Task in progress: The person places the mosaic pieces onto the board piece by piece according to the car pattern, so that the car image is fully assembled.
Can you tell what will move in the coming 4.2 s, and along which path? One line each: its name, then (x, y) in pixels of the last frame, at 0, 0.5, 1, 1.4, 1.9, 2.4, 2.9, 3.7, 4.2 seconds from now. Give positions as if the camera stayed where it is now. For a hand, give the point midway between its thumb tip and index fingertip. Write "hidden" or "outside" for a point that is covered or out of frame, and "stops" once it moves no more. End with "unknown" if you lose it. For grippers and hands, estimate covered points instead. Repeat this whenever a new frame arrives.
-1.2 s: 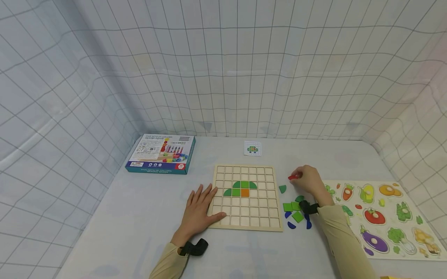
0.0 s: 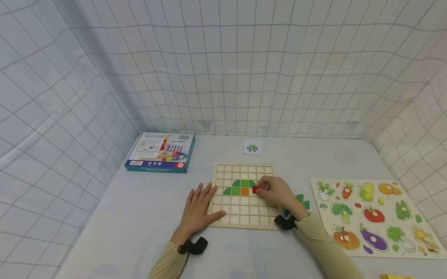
right hand: (249, 190) (246, 192) (247, 192) (248, 194) (261, 191) (279, 186) stops

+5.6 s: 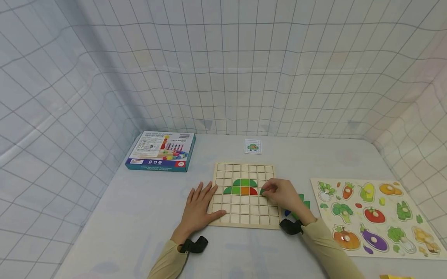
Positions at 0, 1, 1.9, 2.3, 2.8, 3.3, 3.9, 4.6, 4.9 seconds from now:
dark green quarter-circle tile: hidden hidden hidden hidden (299, 197) (299, 196) (295, 191) (290, 188) (271, 189)
right hand: (255, 192) (255, 190) (255, 192) (263, 191) (292, 190) (293, 199) (287, 194) (281, 188) (264, 191)

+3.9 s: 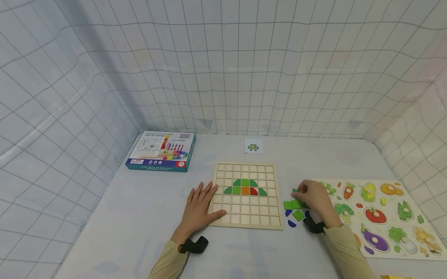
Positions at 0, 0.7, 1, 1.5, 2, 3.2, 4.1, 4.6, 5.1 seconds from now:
dark green quarter-circle tile: (295, 191) (291, 188) (271, 189) (237, 196) (227, 196) stops
right hand: (288, 194) (281, 188) (264, 191) (231, 197) (221, 197) (221, 199) (273, 195) (280, 204) (280, 202)

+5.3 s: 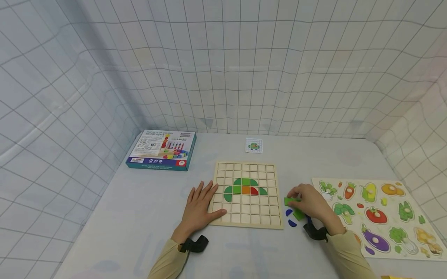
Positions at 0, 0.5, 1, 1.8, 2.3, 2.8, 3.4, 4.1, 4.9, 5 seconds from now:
light green square tile: (288, 201) (289, 201) (289, 201) (269, 195) (240, 198) stops
right hand: (280, 201) (280, 202) (280, 203) (259, 196) (235, 199) (230, 197) (231, 196) (236, 199) (284, 198) (287, 200)

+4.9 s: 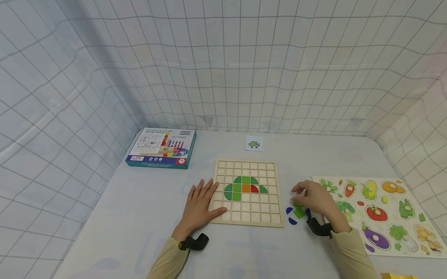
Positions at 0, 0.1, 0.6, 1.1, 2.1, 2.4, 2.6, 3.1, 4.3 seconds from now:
light green square tile: (297, 203) (297, 203) (297, 201) (297, 200) (272, 194) (254, 197) (247, 197) stops
right hand: (284, 196) (287, 198) (290, 203) (289, 202) (263, 196) (246, 197) (240, 196) (239, 196) (243, 199)

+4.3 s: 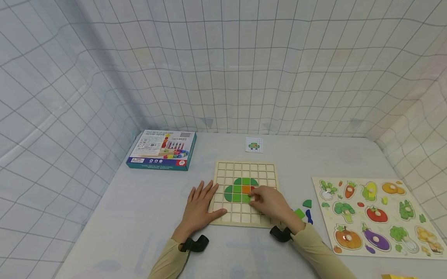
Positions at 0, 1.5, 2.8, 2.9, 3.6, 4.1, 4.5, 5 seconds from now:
light green square tile: (300, 214) (298, 211) (277, 195) (269, 197) (254, 199) stops
right hand: (243, 200) (291, 213) (269, 196) (263, 197) (249, 198) (248, 198) (248, 198) (249, 201)

